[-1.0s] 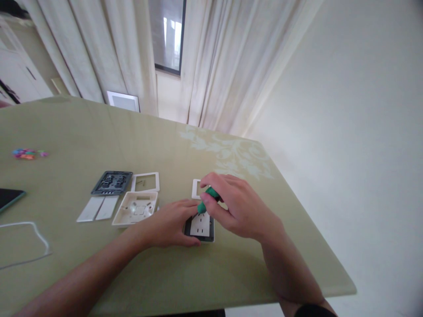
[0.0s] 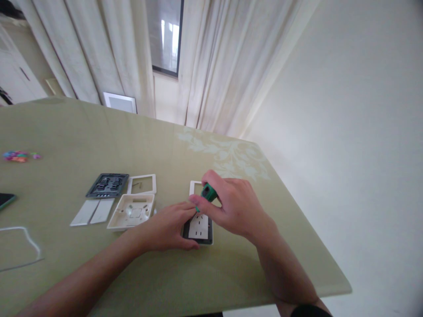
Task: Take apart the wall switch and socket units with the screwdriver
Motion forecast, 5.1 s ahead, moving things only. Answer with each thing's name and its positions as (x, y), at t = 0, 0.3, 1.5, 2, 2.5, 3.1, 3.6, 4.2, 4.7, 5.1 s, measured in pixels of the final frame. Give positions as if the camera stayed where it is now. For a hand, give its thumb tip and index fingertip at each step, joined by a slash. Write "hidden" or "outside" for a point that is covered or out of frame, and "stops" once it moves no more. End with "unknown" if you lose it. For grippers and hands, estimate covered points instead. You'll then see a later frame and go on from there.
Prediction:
green-handled screwdriver: (206, 195) (200, 206) (201, 208) (200, 209) (197, 211) (199, 206) (195, 204) (203, 203) (193, 204) (198, 206)
left hand: (196, 246)/(202, 221) (194, 243)/(202, 225) (195, 245)/(201, 226) (196, 247)/(203, 222) (195, 241)/(202, 223) (195, 227)/(201, 216) (197, 219)/(196, 221) (194, 214)/(193, 216) (196, 219)/(190, 219) (195, 220)/(193, 221)
right hand: (195, 193)/(204, 191) (194, 207)/(193, 201) (199, 203)/(198, 198) (197, 199)/(201, 198) (200, 213)/(185, 210) (204, 205)/(182, 200) (186, 213)/(176, 203) (190, 206)/(181, 193) (182, 219)/(181, 193) (189, 216)/(179, 192)

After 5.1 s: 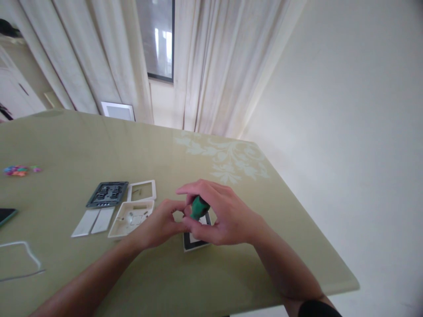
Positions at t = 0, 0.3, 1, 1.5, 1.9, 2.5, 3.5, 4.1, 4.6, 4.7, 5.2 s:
green-handled screwdriver: (198, 210) (197, 204) (201, 198) (211, 190) (210, 190) (205, 199) (198, 209) (210, 203) (207, 199) (207, 198) (206, 191)
left hand: (196, 223)/(193, 225) (194, 224)/(195, 227) (203, 232)/(201, 213) (194, 240)/(201, 217) (194, 239)/(199, 219) (196, 238)/(196, 223) (197, 238)/(195, 227) (196, 239)/(198, 220) stops
right hand: (187, 220)/(177, 197) (185, 215)/(179, 193) (188, 208)/(185, 184) (199, 194)/(195, 178) (197, 197)/(195, 181) (189, 209)/(190, 195) (186, 217)/(187, 206) (214, 204)/(207, 201) (209, 197)/(204, 193) (208, 197)/(200, 189) (206, 179)/(202, 172)

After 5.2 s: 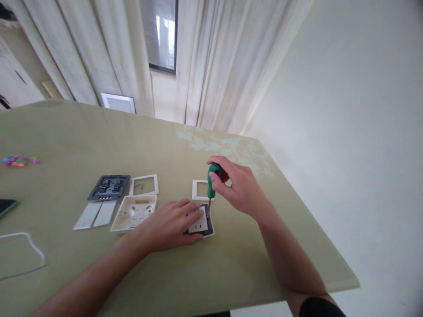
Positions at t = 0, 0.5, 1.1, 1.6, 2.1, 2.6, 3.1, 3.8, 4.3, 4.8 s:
green-handled screwdriver: (211, 188) (212, 185) (212, 183) (213, 182) (215, 193) (219, 199) (216, 199) (212, 195) (209, 194) (211, 198)
right hand: (212, 176)/(207, 169) (210, 169)/(208, 162) (211, 168)/(210, 160) (211, 166)/(211, 159) (212, 181)/(213, 179) (216, 182)/(219, 187) (212, 190)/(206, 189) (217, 195)/(200, 183) (202, 205)/(197, 189) (205, 203)/(199, 187)

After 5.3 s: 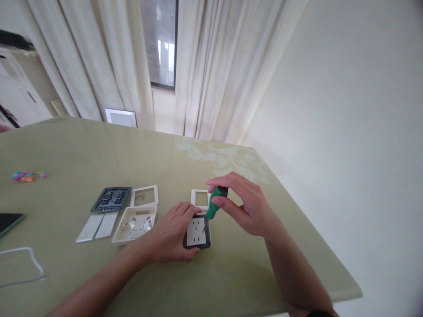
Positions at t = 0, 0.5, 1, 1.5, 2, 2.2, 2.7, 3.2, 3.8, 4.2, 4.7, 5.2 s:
green-handled screwdriver: (213, 208) (216, 198) (205, 208) (202, 208) (203, 207) (203, 209) (202, 208) (200, 214) (200, 229) (201, 213) (206, 212) (200, 206)
left hand: (192, 248)/(202, 218) (190, 244)/(202, 213) (197, 245)/(207, 214) (198, 246)/(205, 213) (197, 245)/(203, 215) (197, 245)/(204, 214) (197, 245)/(202, 216) (198, 244)/(204, 212) (199, 241)/(203, 217) (200, 249)/(206, 215) (201, 242)/(206, 216) (203, 243)/(197, 229)
right hand: (215, 201)/(207, 187) (220, 189)/(217, 175) (205, 196)/(201, 184) (199, 197)/(196, 186) (203, 197)/(200, 185) (203, 197)/(200, 185) (202, 198)/(199, 186) (197, 208)/(195, 194) (189, 248)/(202, 224) (202, 211)/(190, 200) (193, 211)/(191, 199) (188, 213)/(191, 185)

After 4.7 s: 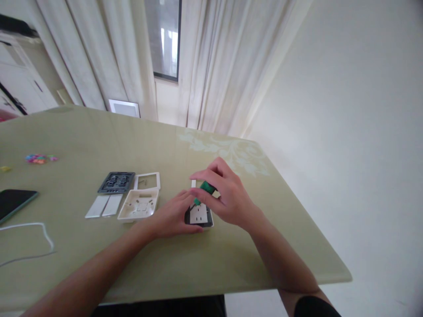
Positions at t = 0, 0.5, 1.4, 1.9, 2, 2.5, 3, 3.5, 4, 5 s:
green-handled screwdriver: (204, 192) (199, 187) (238, 166) (233, 186) (231, 189) (231, 191) stops
left hand: (200, 225)/(205, 201) (201, 226)/(196, 213) (196, 221)/(202, 195) (194, 220)/(200, 196) (194, 222)/(200, 195) (190, 225)/(200, 198) (191, 221)/(199, 195) (193, 218)/(200, 194) stops
right hand: (192, 191)/(190, 181) (187, 193)/(191, 167) (256, 146)/(261, 139) (248, 172)/(243, 172) (245, 173)/(241, 172) (245, 176)/(243, 172) (249, 183)/(247, 173) (256, 184)/(255, 173) (253, 185)/(252, 173) (250, 191)/(253, 175)

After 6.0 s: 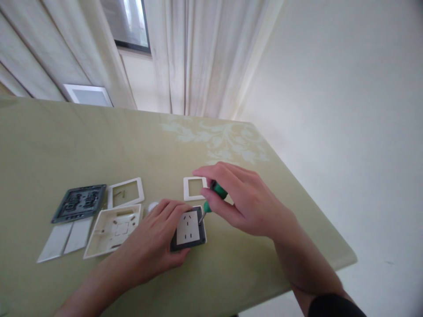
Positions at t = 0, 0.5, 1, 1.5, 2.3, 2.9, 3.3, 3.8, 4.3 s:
green-handled screwdriver: (210, 203) (208, 208) (224, 192) (235, 199) (227, 197) (216, 196) (217, 195) (212, 198) (215, 206)
left hand: (181, 241)/(195, 214) (181, 245)/(194, 215) (182, 246)/(193, 211) (182, 237)/(191, 204) (185, 237)/(196, 204) (186, 246)/(200, 213) (188, 242)/(198, 210) stops
right hand: (209, 192)/(194, 180) (207, 215)/(188, 202) (232, 176)/(214, 157) (243, 173)/(233, 149) (234, 177)/(225, 159) (214, 177)/(208, 163) (219, 176)/(211, 162) (218, 183)/(204, 168) (222, 201)/(209, 192)

